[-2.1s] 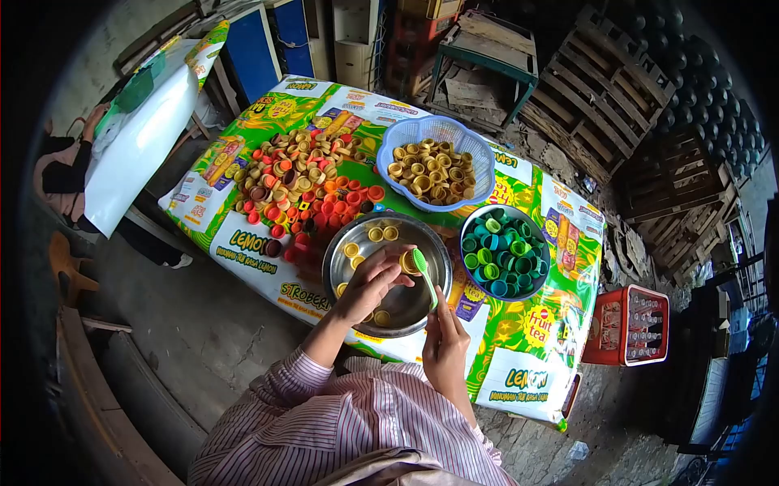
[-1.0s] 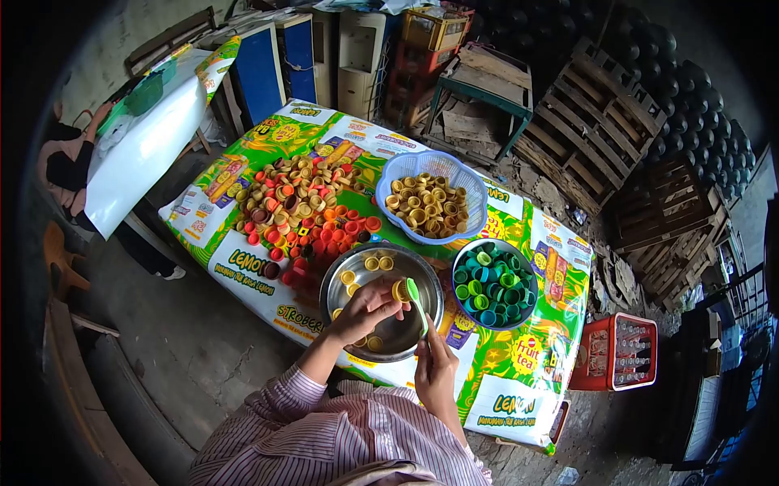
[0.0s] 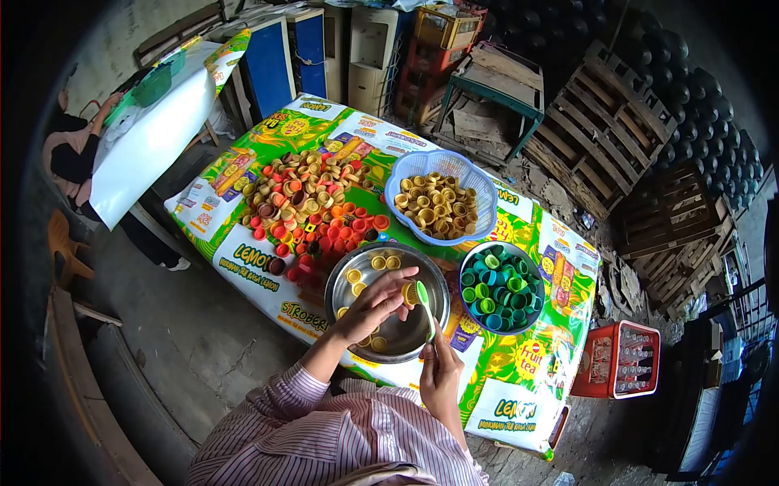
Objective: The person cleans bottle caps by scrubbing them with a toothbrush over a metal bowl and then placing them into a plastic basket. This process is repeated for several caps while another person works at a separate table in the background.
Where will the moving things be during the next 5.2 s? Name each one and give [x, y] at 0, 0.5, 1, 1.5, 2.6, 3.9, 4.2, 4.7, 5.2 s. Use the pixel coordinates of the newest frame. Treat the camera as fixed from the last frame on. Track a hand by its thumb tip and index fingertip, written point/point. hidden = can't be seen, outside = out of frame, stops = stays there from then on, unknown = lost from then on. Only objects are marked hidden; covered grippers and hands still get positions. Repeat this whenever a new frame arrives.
green and white toothbrush: [430, 316] [426, 317] [436, 317] [417, 325] [432, 333] [439, 345] [449, 339] [442, 339] [437, 330]
gold bottle cap: [411, 293] [409, 297] [419, 293] [409, 300] [383, 310] hidden hidden hidden hidden
left hand: [400, 291]/[418, 276] [394, 286]/[415, 288] [409, 296]/[425, 285] [398, 282]/[408, 309] [381, 318]/[388, 302] [373, 294]/[376, 277] [379, 320]/[373, 301] [394, 312]/[399, 297] [409, 312]/[407, 290]
right hand: [427, 348]/[435, 318] [425, 349]/[434, 318] [432, 348]/[442, 319] [423, 355]/[426, 326] [439, 360]/[444, 333] [442, 369]/[450, 345] [450, 365]/[458, 340] [445, 366]/[452, 342] [439, 358]/[446, 332]

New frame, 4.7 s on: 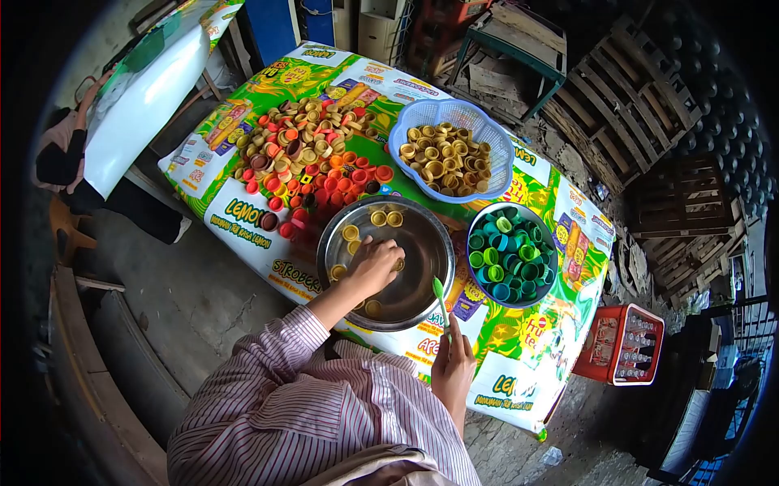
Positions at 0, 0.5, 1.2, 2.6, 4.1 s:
green and white toothbrush: [443, 310] [438, 300] [416, 294] [431, 288] [426, 288]
left hand: [393, 274]/[400, 257] [409, 277]/[408, 251] [394, 281]/[384, 235] [401, 260]/[404, 242] [395, 265]/[412, 243]
right hand: [445, 339]/[454, 314] [439, 331]/[449, 302] [416, 323]/[425, 293] [431, 323]/[441, 292] [428, 329]/[435, 293]

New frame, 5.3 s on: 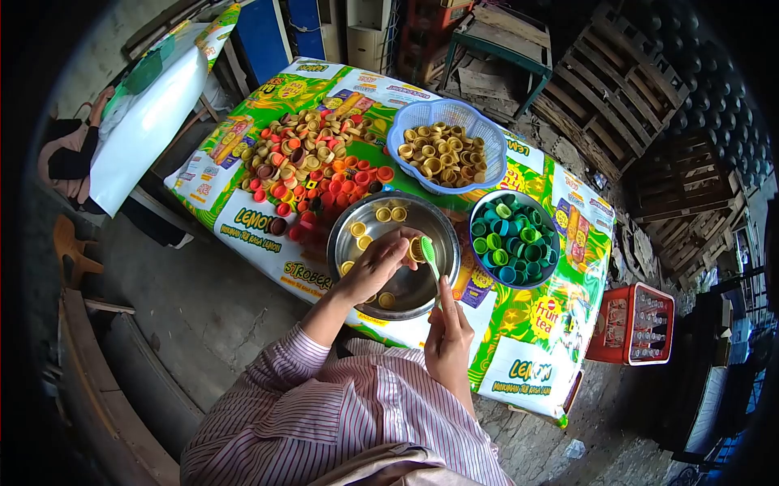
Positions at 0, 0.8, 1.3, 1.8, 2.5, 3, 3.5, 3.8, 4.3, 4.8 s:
green and white toothbrush: [436, 273] [436, 274] [439, 271] [434, 268] [431, 272] [448, 271] [444, 281] [437, 303] [441, 295] [433, 300]
gold bottle cap: [417, 249] [419, 246] [424, 243] [413, 244] [414, 246] [417, 245] [408, 244] [390, 263] [452, 138] hidden
left hand: [400, 243]/[419, 238] [407, 244]/[421, 227] [416, 253]/[432, 226] [397, 226]/[415, 239] [403, 226]/[425, 245] [413, 243]/[421, 242] [410, 253]/[409, 237] [393, 272]/[398, 257] [459, 151]/[449, 124] [370, 219]/[373, 208]
right hand: [434, 313]/[444, 278] [432, 317]/[444, 278] [437, 314]/[448, 277] [436, 306]/[444, 272] [440, 311]/[443, 276] [453, 309]/[458, 275] [453, 313]/[457, 279] [442, 329]/[447, 302] [446, 324]/[451, 297] [439, 327]/[443, 302]

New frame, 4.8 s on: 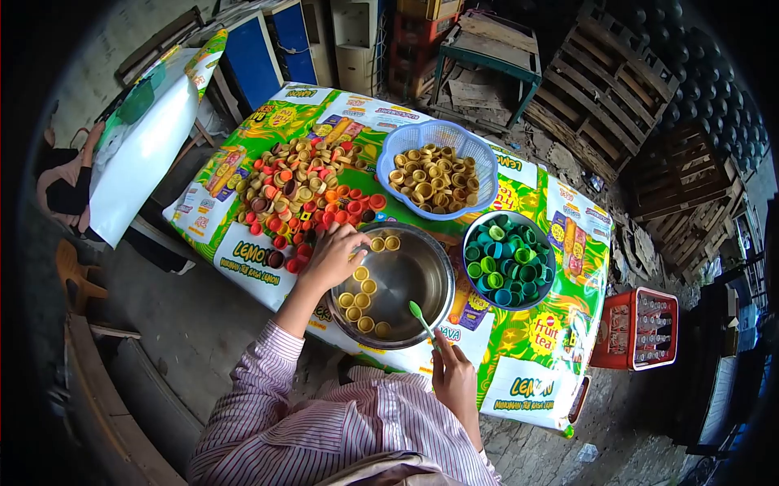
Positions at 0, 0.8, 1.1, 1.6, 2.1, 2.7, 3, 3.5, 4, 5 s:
green and white toothbrush: [428, 329] [434, 330] [438, 329] [436, 315] [438, 313] [438, 310] [447, 303] [426, 299] stops
gold bottle cap: hidden [394, 279] [400, 304] [404, 294] [398, 266] [392, 275] [405, 272] [407, 280] stops
left hand: [363, 252]/[366, 241] [391, 280]/[391, 276] [406, 310]/[398, 306] [405, 305]/[406, 261] [403, 277]/[405, 258] [392, 283]/[400, 267] [399, 280]/[407, 262] [400, 291]/[402, 248] [386, 273]/[414, 272] [401, 286]/[415, 265]
right hand: [435, 355]/[438, 330] [441, 355]/[443, 332] [444, 354]/[448, 330] [441, 346]/[446, 319] [443, 343]/[449, 316] [441, 343]/[447, 318] [447, 340]/[454, 305] [428, 338]/[432, 304] stops

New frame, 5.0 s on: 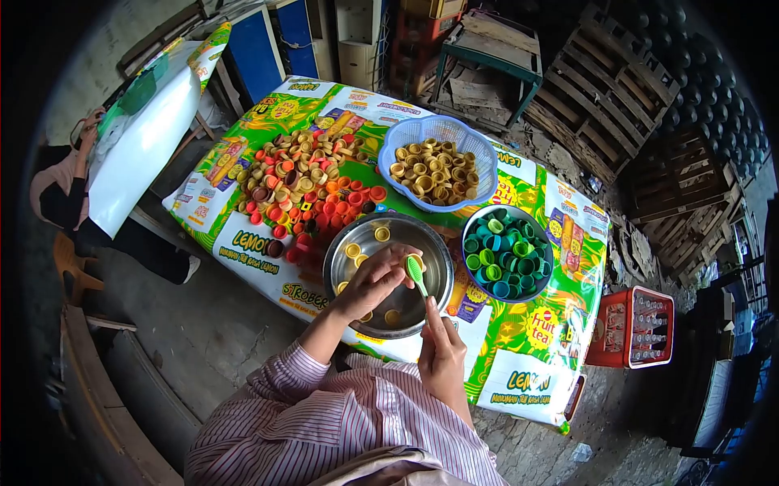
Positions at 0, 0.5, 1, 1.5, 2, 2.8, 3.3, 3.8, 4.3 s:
green and white toothbrush: [424, 290] [434, 287] [423, 289] [422, 306] [450, 294] [449, 319] [394, 284] [427, 148] [440, 238]
gold bottle cap: [413, 265] [413, 268] [401, 271] [391, 277] [391, 267] [380, 290] [380, 307] hidden hidden
left hand: [402, 272]/[416, 252] [396, 265]/[420, 254] [389, 242]/[397, 282] [401, 258]/[379, 287] [392, 279]/[383, 259] [386, 302]/[379, 287] [379, 320]/[384, 280] [351, 288]/[350, 257] [342, 279]/[348, 258]
right hand: [427, 330]/[431, 296] [431, 326]/[437, 293] [428, 330]/[428, 295] [453, 343]/[430, 308] [455, 329]/[458, 295] [430, 343]/[445, 322] [368, 314]/[391, 313] [410, 177]/[429, 177] [408, 252]/[421, 244]

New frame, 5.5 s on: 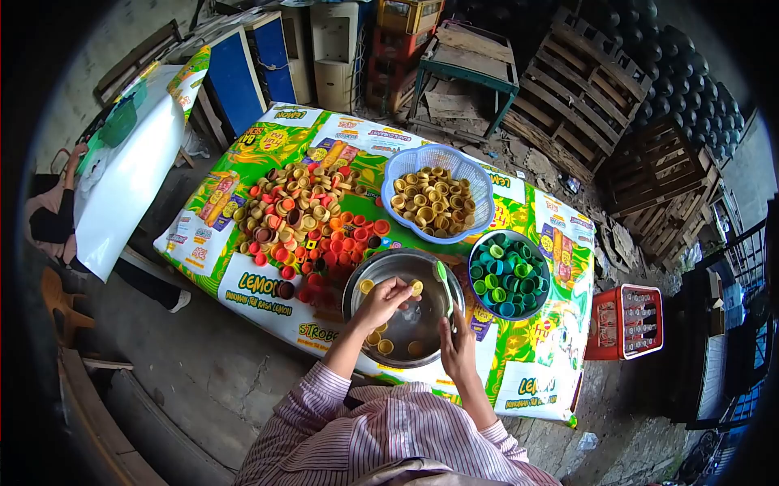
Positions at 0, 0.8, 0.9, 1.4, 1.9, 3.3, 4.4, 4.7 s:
green and white toothbrush: [448, 294] [407, 318] [414, 311] [417, 318] [424, 314] [449, 317] [438, 309] [446, 300]
gold bottle cap: [415, 288] [390, 306] [390, 308] [388, 304] [390, 305] [414, 294] [403, 292] [397, 279]
left hand: [410, 288]/[412, 292] [378, 307]/[389, 301] [377, 309]/[387, 303] [376, 310]/[382, 306] [386, 313]/[387, 308] [417, 303]/[418, 269] [406, 299]/[403, 283] [403, 288]/[398, 274]
right hand: [439, 321]/[447, 301] [418, 348]/[412, 318] [424, 340]/[421, 309] [425, 349]/[421, 319] [430, 342]/[430, 311] [451, 349]/[456, 317] [443, 336]/[444, 305] [450, 330]/[450, 298]

